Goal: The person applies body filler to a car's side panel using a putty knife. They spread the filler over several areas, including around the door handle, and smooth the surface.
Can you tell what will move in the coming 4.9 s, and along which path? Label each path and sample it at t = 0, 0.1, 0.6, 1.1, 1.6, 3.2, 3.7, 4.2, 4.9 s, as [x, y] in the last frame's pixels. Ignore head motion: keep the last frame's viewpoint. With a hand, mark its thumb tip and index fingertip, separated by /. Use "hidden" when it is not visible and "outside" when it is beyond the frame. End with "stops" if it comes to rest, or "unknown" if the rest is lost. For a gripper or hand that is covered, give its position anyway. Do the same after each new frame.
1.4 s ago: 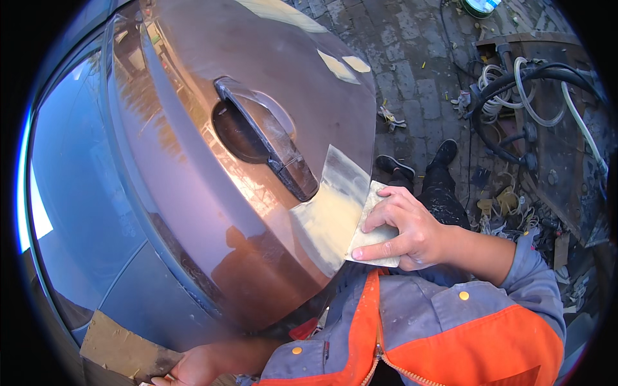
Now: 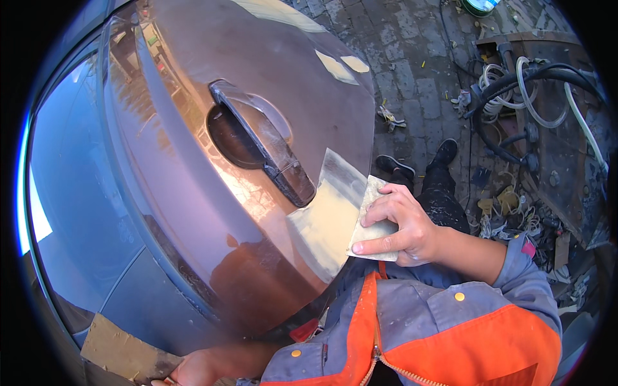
flat rectangular filler spreader: [377, 222] [381, 227] [349, 175] [357, 181] [379, 203] [373, 197] [373, 218] [375, 219] [370, 233]
right hand: [380, 249]/[358, 256] [389, 253]/[363, 260] [367, 194]/[333, 212] [375, 202]/[342, 219] [383, 232]/[365, 238] [346, 184]/[347, 185] [347, 195]/[342, 198] [351, 195]/[341, 197] [350, 202]/[338, 203]

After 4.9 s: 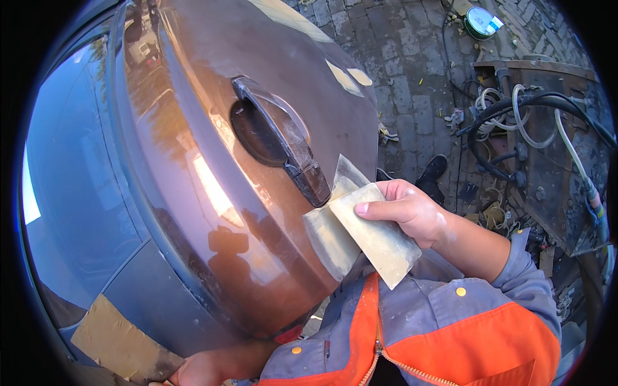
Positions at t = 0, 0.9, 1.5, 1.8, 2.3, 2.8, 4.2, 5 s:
flat rectangular filler spreader: [376, 234] [483, 202] [463, 256] [467, 235] [436, 192] outside hidden hidden
filler-coated metal putty knife: [121, 343] [132, 265] [434, 167] [466, 166] [367, 103] [294, 59] hidden hidden
orange and white hardener tube: hidden [143, 318] [362, 199] [393, 188] [311, 113] [242, 48] hidden hidden
left hand: [148, 381]/[138, 373] [148, 301]/[134, 321] [393, 204]/[380, 190] [419, 205]/[413, 182] [348, 126]/[351, 91] [265, 71]/[280, 27] unknown
right hand: [360, 205]/[346, 205] [492, 178]/[482, 172] [476, 248]/[461, 220] [485, 231]/[469, 211] [451, 170]/[432, 143] [318, 22]/outside unknown

